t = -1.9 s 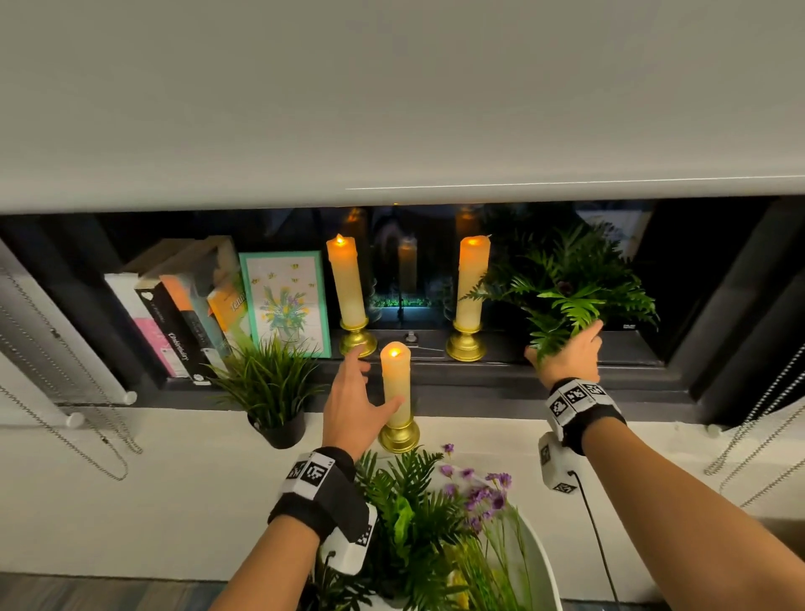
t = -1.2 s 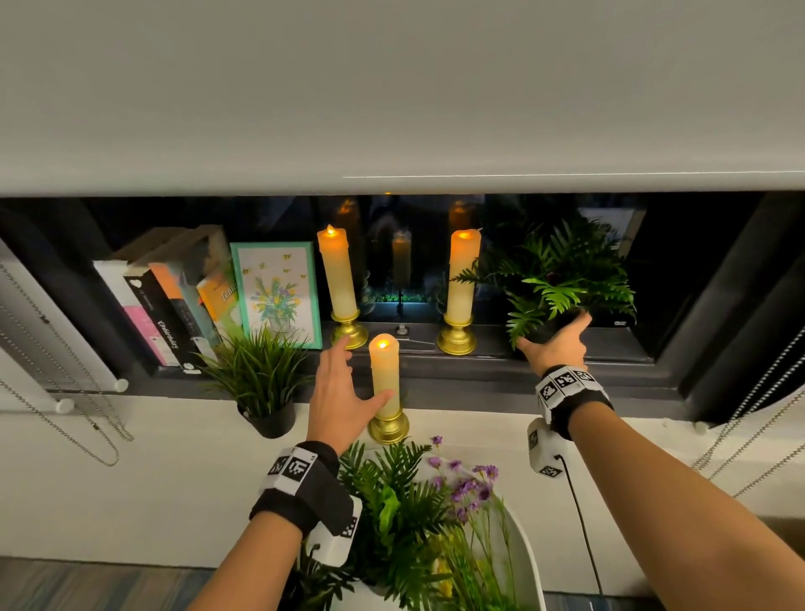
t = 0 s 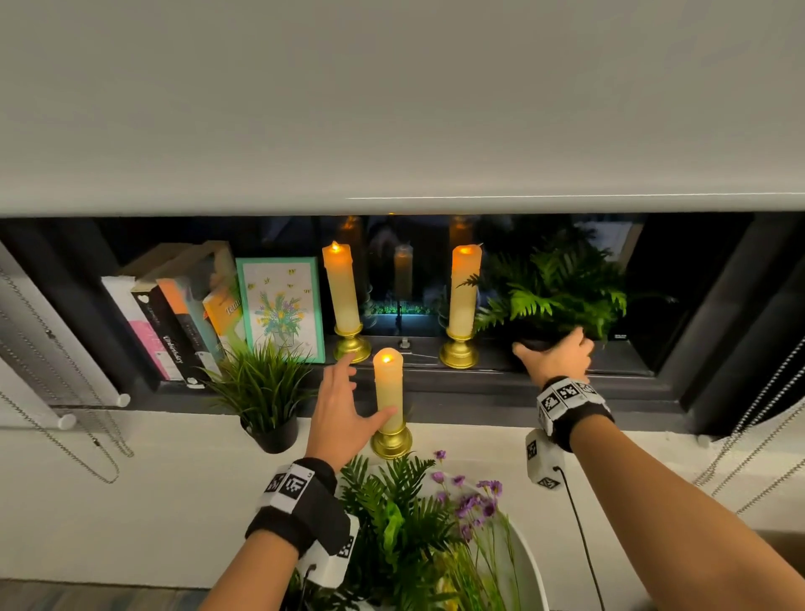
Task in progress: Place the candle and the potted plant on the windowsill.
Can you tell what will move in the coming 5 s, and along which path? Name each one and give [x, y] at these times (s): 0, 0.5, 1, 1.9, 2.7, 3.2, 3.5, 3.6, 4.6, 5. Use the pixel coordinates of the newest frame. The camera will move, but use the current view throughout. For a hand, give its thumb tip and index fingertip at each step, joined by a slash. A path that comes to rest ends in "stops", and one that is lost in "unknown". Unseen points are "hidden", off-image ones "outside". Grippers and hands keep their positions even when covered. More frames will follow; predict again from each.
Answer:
spiky potted grass plant: [308, 596] [308, 596] [308, 596] outside [231, 574] [326, 518] [455, 435] [461, 427] [426, 381] [431, 396]
LED candle with gold base: [390, 399] [390, 399] [390, 399] [390, 399] [390, 399] [390, 399] [390, 399] [390, 399] [371, 391] [362, 395]
left hand: [395, 410]/[355, 354] [405, 415]/[369, 362] [354, 450]/[353, 430] [294, 587]/[278, 581] [253, 474]/[254, 481] [360, 403]/[367, 408] [369, 407]/[370, 393] [383, 418]/[371, 389] [388, 414]/[378, 390] [379, 427]/[363, 410]
right hand: [511, 346]/[575, 334] [514, 359]/[584, 330] [480, 399]/[496, 384] [362, 546]/[378, 485] [340, 536]/[334, 472] [369, 473]/[370, 448] [438, 476]/[444, 461] [441, 463]/[454, 449] [397, 418]/[431, 392] [417, 435]/[453, 406]

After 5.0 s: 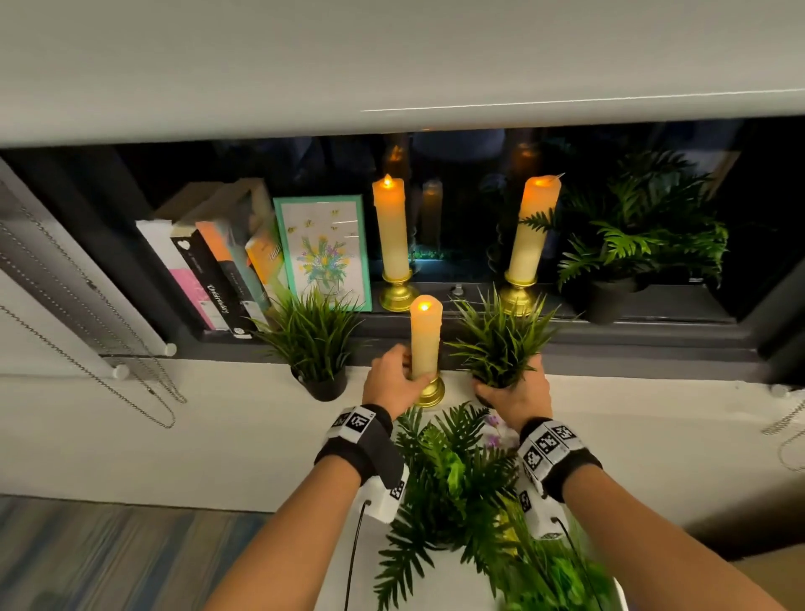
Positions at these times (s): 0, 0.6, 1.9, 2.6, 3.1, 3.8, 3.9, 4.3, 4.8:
spiky potted grass plant: [501, 346] [515, 356] stops
bright green potted fern: [447, 485] [447, 485] [454, 402] [570, 358] [693, 351] [672, 358] [665, 361] [659, 353] [656, 352]
left hand: [435, 376]/[416, 360] [425, 434]/[387, 412] [404, 383]/[402, 377] [505, 355]/[513, 352] [471, 364]/[479, 361] [499, 397]/[492, 387] [500, 399]/[494, 383] [498, 391]/[494, 384] [486, 402]/[488, 390]
right hand: [474, 384]/[510, 355] [461, 461]/[480, 446] [495, 394]/[499, 376] [530, 447]/[530, 406] [614, 423]/[624, 417] [613, 398]/[632, 390] [614, 399]/[636, 391] [609, 389]/[632, 385] [590, 435]/[596, 435]

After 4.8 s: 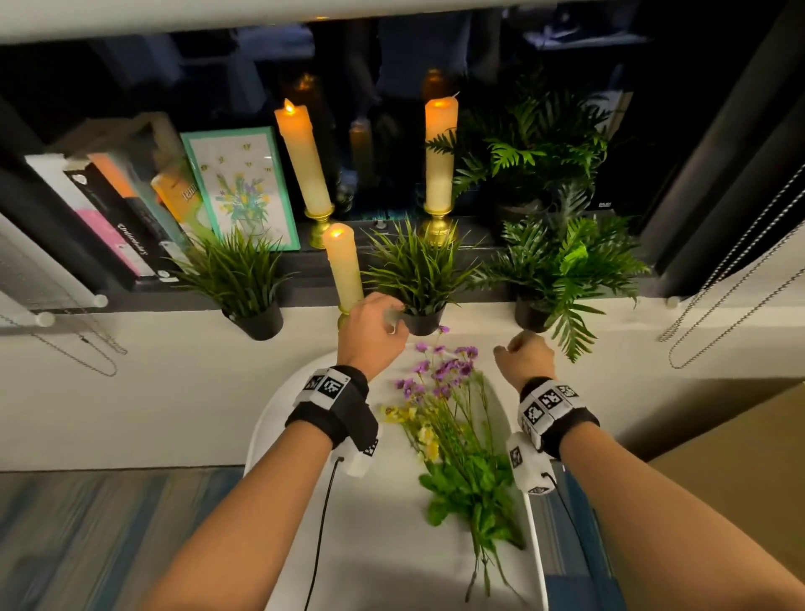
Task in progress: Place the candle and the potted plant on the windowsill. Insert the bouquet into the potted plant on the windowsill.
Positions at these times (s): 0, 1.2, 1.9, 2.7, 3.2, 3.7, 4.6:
purple flower bouquet: [455, 422] [402, 428] [416, 364] [408, 289] [330, 230] [246, 215] [203, 225]
left hand: [401, 322]/[404, 312] [408, 449]/[393, 412] [387, 406]/[331, 339] [394, 348]/[385, 360] [312, 297]/[299, 284] [241, 309]/[238, 269] [225, 328]/[236, 300]
right hand: [499, 347]/[506, 348] [411, 463]/[422, 456] [449, 389]/[437, 389] [423, 340]/[427, 321] [316, 298]/[324, 282] [238, 235]/[257, 232] [220, 265]/[245, 245]

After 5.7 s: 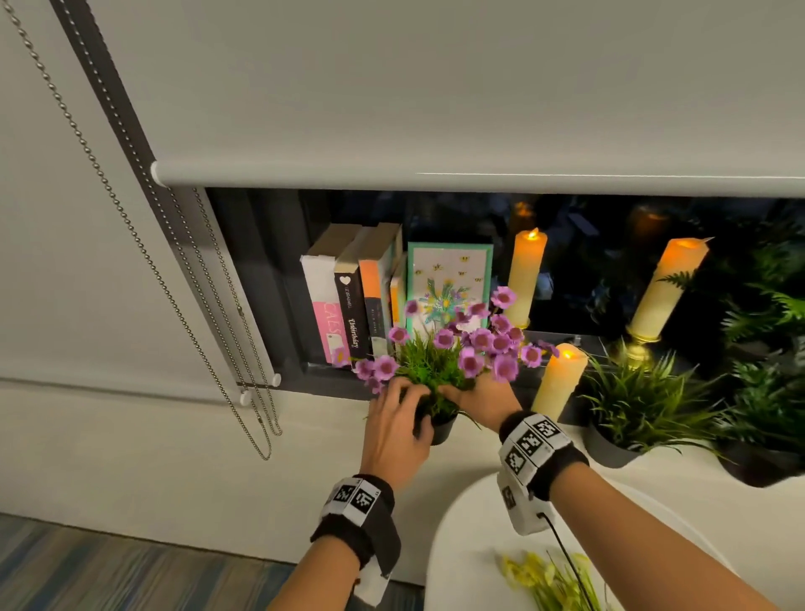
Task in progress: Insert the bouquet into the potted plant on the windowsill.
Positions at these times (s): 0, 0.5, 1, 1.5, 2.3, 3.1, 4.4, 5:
yellow flower stem with leaves: outside outside outside outside [626, 571] [636, 530] [654, 503] [660, 436]
leafy yellow flower bunch: [553, 586] [553, 586] [553, 586] [553, 586] [599, 602] outside stops
left hand: [427, 422]/[427, 398] [424, 411]/[412, 385] [428, 419]/[418, 417] [497, 521]/[497, 531] [602, 602]/[539, 525] [606, 508]/[611, 491] [651, 493]/[641, 496] [683, 527]/[687, 521]
right hand: [442, 385]/[449, 367] [455, 388]/[468, 363] [509, 407]/[525, 387] [600, 603]/[617, 605] [637, 576]/[621, 538] [656, 526]/[647, 504] [678, 497]/[692, 495] [715, 416]/[721, 401]

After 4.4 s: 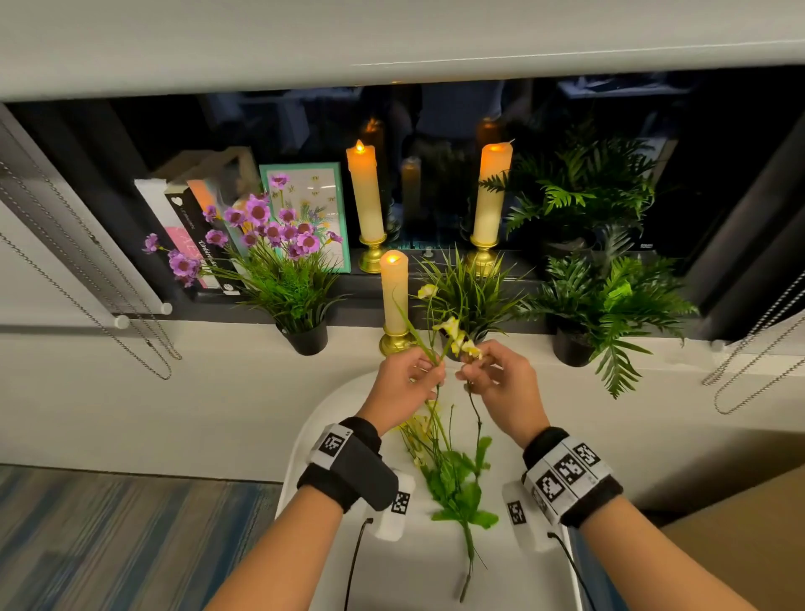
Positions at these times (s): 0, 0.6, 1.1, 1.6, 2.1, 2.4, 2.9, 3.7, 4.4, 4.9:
yellow flower stem with leaves: [460, 378] [456, 321] [404, 241] [453, 241] [582, 141] [567, 136] [483, 232] [473, 249] [445, 269] [467, 282]
left hand: [443, 366]/[440, 370] [458, 387]/[462, 383] [438, 312]/[446, 302] [472, 310]/[470, 304] [461, 337]/[457, 315] [445, 335]/[452, 336] [459, 334]/[463, 305] [442, 325]/[451, 331] [453, 320]/[460, 308] [449, 325]/[459, 314]
right hand: [465, 367]/[466, 363] [470, 293]/[480, 282] [460, 367]/[446, 370] [453, 330]/[459, 326] [492, 227]/[502, 215] [492, 224]/[503, 225] [462, 285]/[479, 273] [467, 307]/[475, 299] [469, 297]/[468, 296] [469, 298]/[472, 292]

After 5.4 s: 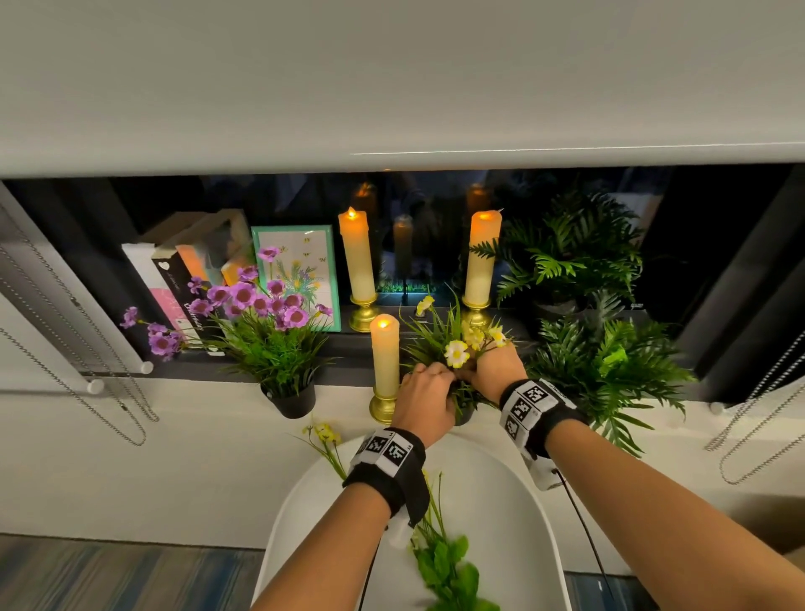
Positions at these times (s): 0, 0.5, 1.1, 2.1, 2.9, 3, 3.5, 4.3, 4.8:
yellow flower stem with leaves: [463, 344] [445, 332] [434, 319] stops
small yellow flower sprig: [327, 445] [327, 445] [327, 445] [332, 425] [399, 295] [439, 276] [714, 191] [696, 186] [686, 183]
leafy yellow flower bunch: [443, 557] [443, 557] [443, 557] [428, 515] [439, 532] [439, 532] [439, 532] hidden hidden
left hand: [444, 398]/[456, 379] [442, 398]/[452, 372] [384, 401]/[391, 386] [357, 480]/[365, 474] [383, 380]/[393, 382] [409, 362]/[417, 364] [543, 290]/[552, 295] [569, 308]/[580, 292] [571, 305]/[578, 298]
right hand: [458, 363]/[471, 357] [460, 372]/[459, 349] [462, 375]/[473, 380] [458, 541]/[464, 528] [400, 397]/[395, 380] [422, 365]/[418, 336] [591, 235]/[587, 234] [613, 209]/[615, 226] [605, 192]/[613, 227]

